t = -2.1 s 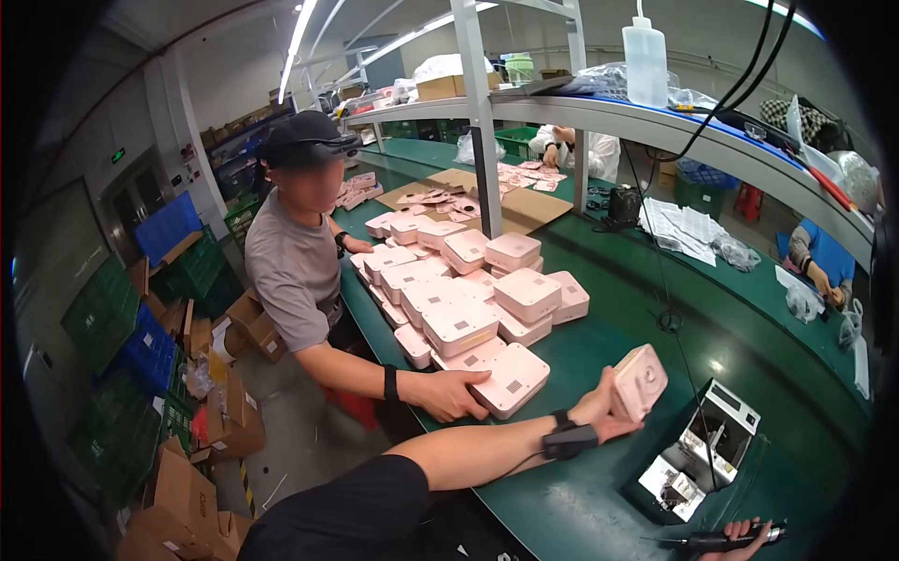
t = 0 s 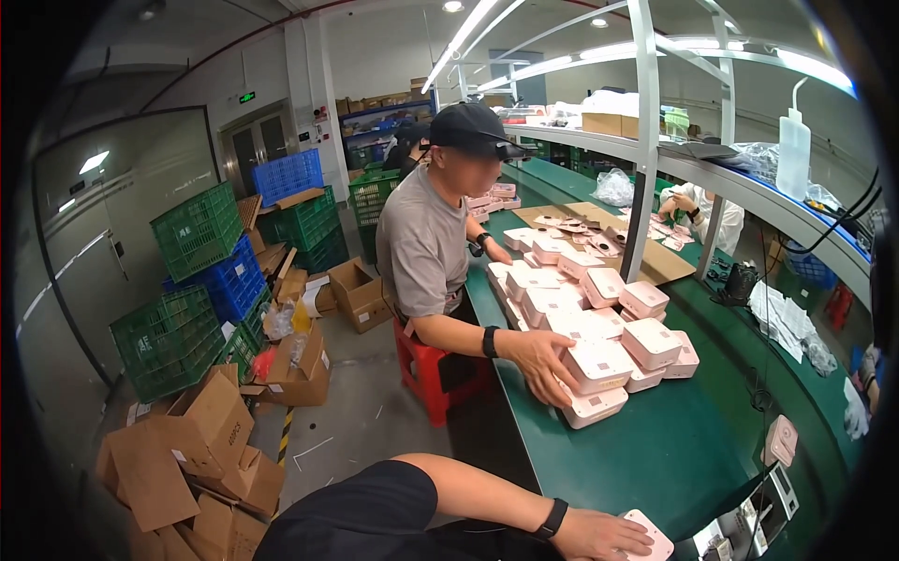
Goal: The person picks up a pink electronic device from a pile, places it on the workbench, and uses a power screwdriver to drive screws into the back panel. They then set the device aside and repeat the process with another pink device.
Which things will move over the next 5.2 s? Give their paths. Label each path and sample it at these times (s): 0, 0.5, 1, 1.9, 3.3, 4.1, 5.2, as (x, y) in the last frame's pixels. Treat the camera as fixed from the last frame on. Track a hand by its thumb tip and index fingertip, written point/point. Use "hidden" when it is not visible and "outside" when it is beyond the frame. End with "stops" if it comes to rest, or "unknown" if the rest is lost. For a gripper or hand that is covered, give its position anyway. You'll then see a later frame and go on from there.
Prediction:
pink electronic device: (643, 539) (632, 550) outside outside outside outside outside
left hand: outside (591, 560)/(643, 536) outside outside/(662, 559) outside/(659, 559) outside/(664, 547) outside/(668, 555)

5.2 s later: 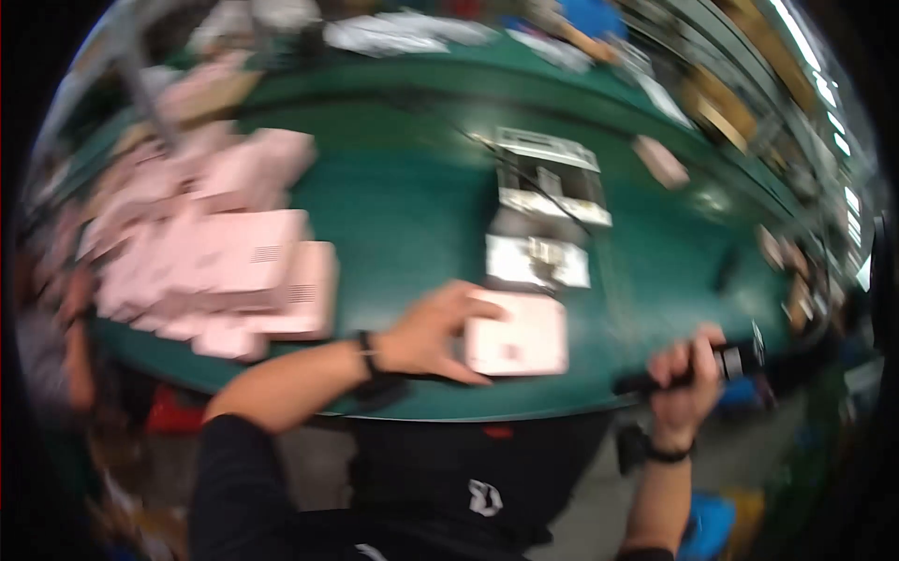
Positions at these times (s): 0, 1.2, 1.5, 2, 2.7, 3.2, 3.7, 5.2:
black power screwdriver: (695, 369) (628, 245) (629, 245) (660, 215) (624, 252) (623, 249) (659, 219) (688, 286)
pink electronic device: (515, 334) (514, 348) (516, 347) (553, 345) (553, 346) (551, 345) (543, 343) (540, 340)
left hand: (482, 380)/(504, 313) (479, 392)/(506, 333) (481, 393)/(509, 334) (518, 387)/(552, 333) (516, 390)/(556, 338) (519, 385)/(553, 333) (509, 384)/(542, 332) (505, 381)/(538, 327)
right hand: (708, 339)/(707, 334) (637, 208)/(615, 209) (622, 220)/(607, 219) (666, 176)/(649, 177) (638, 227)/(615, 219) (628, 223)/(614, 213) (667, 177)/(647, 179) (704, 253)/(683, 243)

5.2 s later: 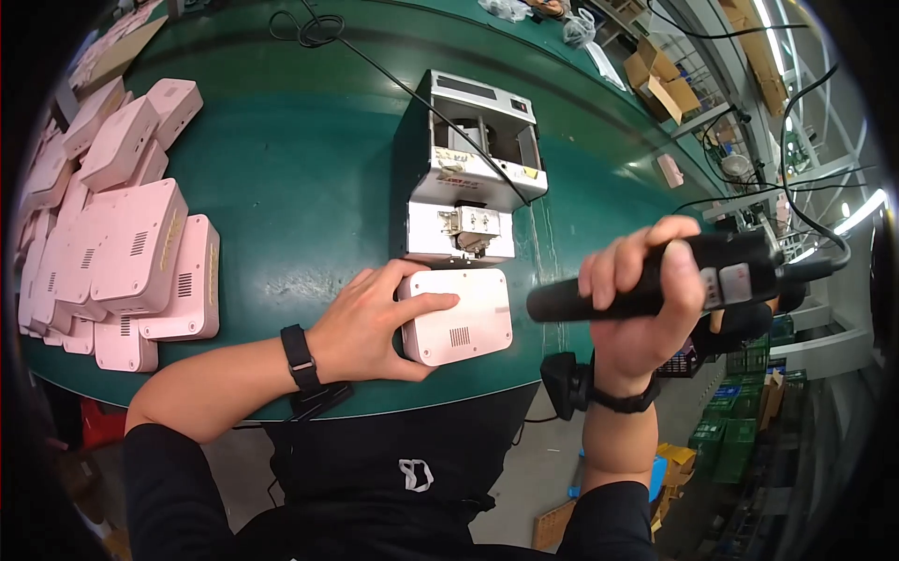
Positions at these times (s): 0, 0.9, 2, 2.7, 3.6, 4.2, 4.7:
black power screwdriver: (653, 280) (638, 331) (622, 192) (574, 371) (493, 408) (587, 296) (561, 292)
pink electronic device: (457, 316) (451, 311) (449, 317) (442, 315) (437, 318) (447, 405) (329, 108)
left hand: (419, 363)/(454, 302) (419, 362)/(450, 301) (427, 363)/(452, 303) (429, 363)/(452, 300) (424, 363)/(454, 305) (391, 400)/(387, 329) (274, 171)/(307, 169)
right hand: (677, 245)/(650, 228) (692, 312)/(656, 283) (663, 142)/(620, 138) (622, 385)/(590, 321) (500, 462)/(517, 369) (626, 258)/(610, 268) (585, 264)/(572, 273)

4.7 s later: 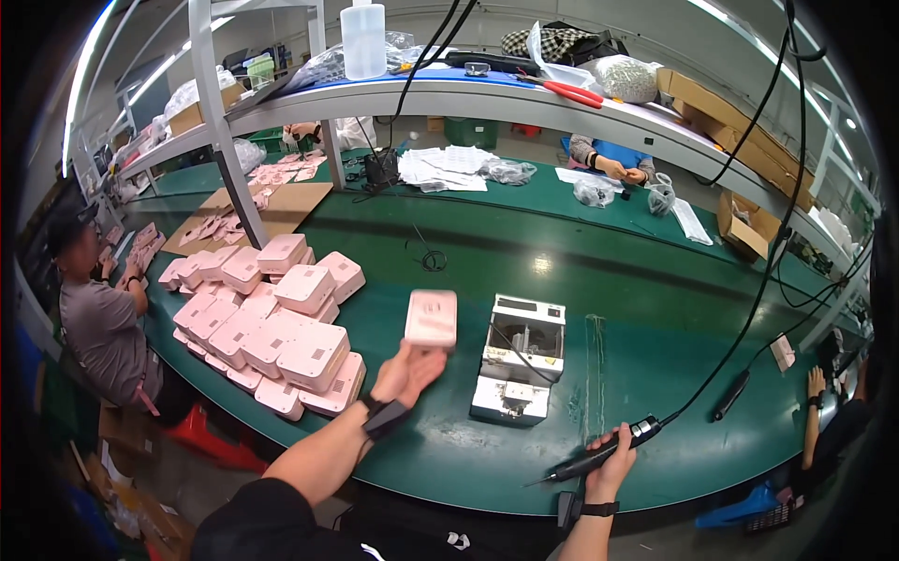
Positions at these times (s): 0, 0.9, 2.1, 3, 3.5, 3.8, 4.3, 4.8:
black power screwdriver: (604, 450) (595, 459) (611, 390) (577, 401) (576, 409) (583, 396) (564, 379) (543, 390)
pink electronic device: (431, 320) (483, 295) stops
pink electronic device: (313, 353) (323, 348) (485, 458) (480, 451) stops
left hand: (407, 342)/(430, 344) (341, 381)/(326, 341) (455, 484)/(477, 436) stops
right hand: (627, 427)/(617, 435) (621, 430)/(612, 440) (626, 358)/(612, 357) (579, 377)/(575, 374) (577, 390)/(575, 386) (585, 366)/(578, 361) (573, 349)/(562, 348) (548, 371)/(542, 365)

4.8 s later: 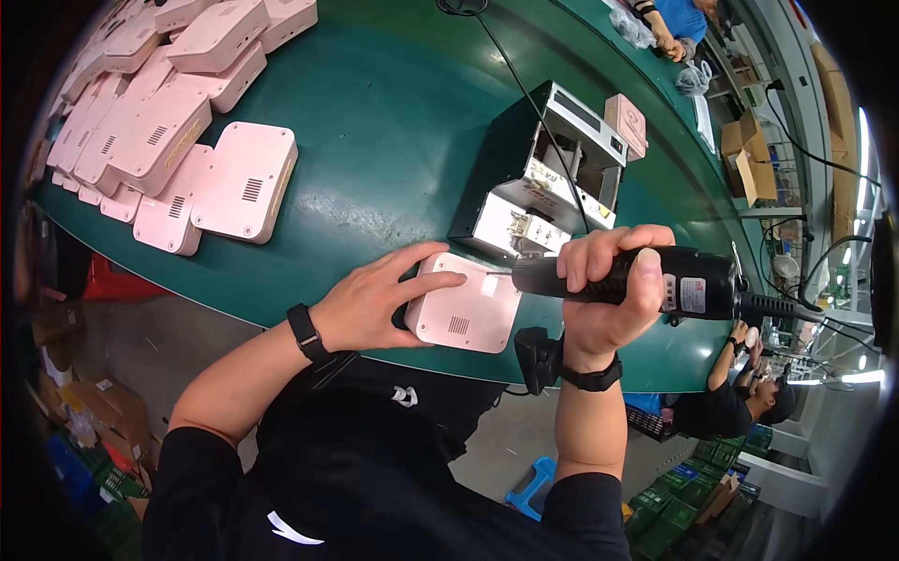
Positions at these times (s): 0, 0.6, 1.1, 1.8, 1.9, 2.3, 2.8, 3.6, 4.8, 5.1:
black power screwdriver: (625, 278) (676, 303) (647, 286) (622, 302) (620, 304) (592, 292) (580, 285) (653, 293) (660, 332) (666, 260)
pink electronic device: (465, 303) (468, 304) (485, 303) (482, 305) (483, 306) (482, 304) (483, 303) (438, 284) stops
left hand: (427, 340)/(458, 279) (432, 343)/(463, 282) (450, 337)/(489, 290) (455, 337)/(484, 295) (456, 337)/(482, 296) (455, 336)/(487, 292) (450, 335)/(488, 291) (404, 321)/(437, 269) stops
right hand: (648, 259)/(629, 237) (698, 277)/(683, 250) (679, 253)/(656, 234) (660, 304)/(631, 253) (656, 305)/(628, 255) (602, 286)/(587, 245) (582, 265)/(575, 237) (667, 263)/(650, 249) (684, 313)/(669, 290) (695, 231)/(673, 217)

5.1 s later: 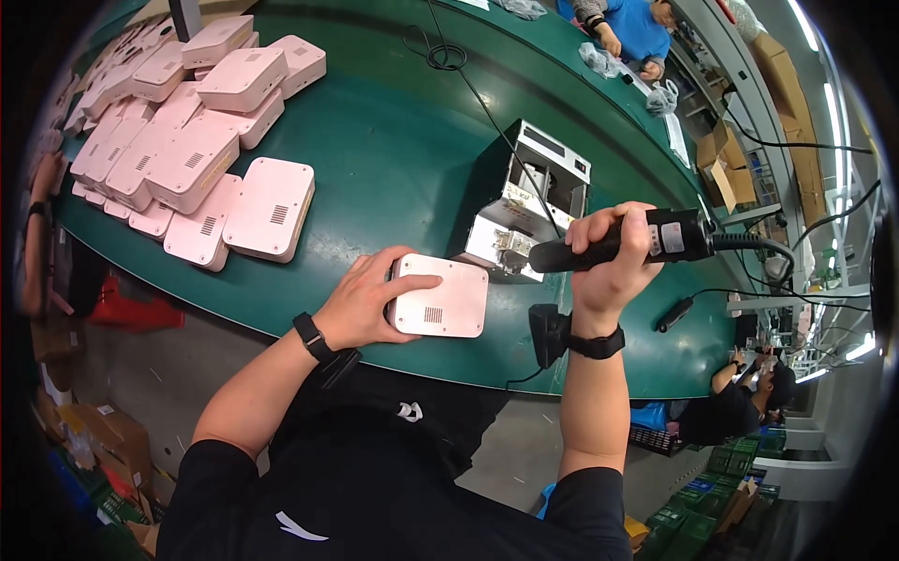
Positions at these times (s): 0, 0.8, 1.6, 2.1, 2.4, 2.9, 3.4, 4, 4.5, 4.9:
black power screwdriver: (621, 244) (543, 349) (624, 300) (614, 302) (627, 262) (585, 327) (495, 373) (474, 378) (617, 347) (602, 364)
pink electronic device: (438, 296) (436, 297) (447, 307) (465, 311) (464, 310) (465, 311) (466, 308) (464, 306) (390, 319) (374, 213)
left hand: (409, 330)/(435, 282) (413, 330)/(437, 282) (420, 339)/(448, 294) (440, 344)/(468, 298) (439, 342)/(466, 297) (441, 342)/(468, 296) (444, 339)/(470, 297) (438, 338)/(470, 297) (377, 352)/(378, 303) (352, 217)/(372, 234)
right hand: (640, 215)/(623, 209) (536, 362)/(540, 319) (646, 284)/(630, 262) (636, 274)/(614, 263) (650, 232)/(629, 220) (627, 314)/(595, 285) (454, 409)/(486, 346) (432, 378)/(464, 335) (644, 336)/(630, 323) (612, 346)/(615, 342)

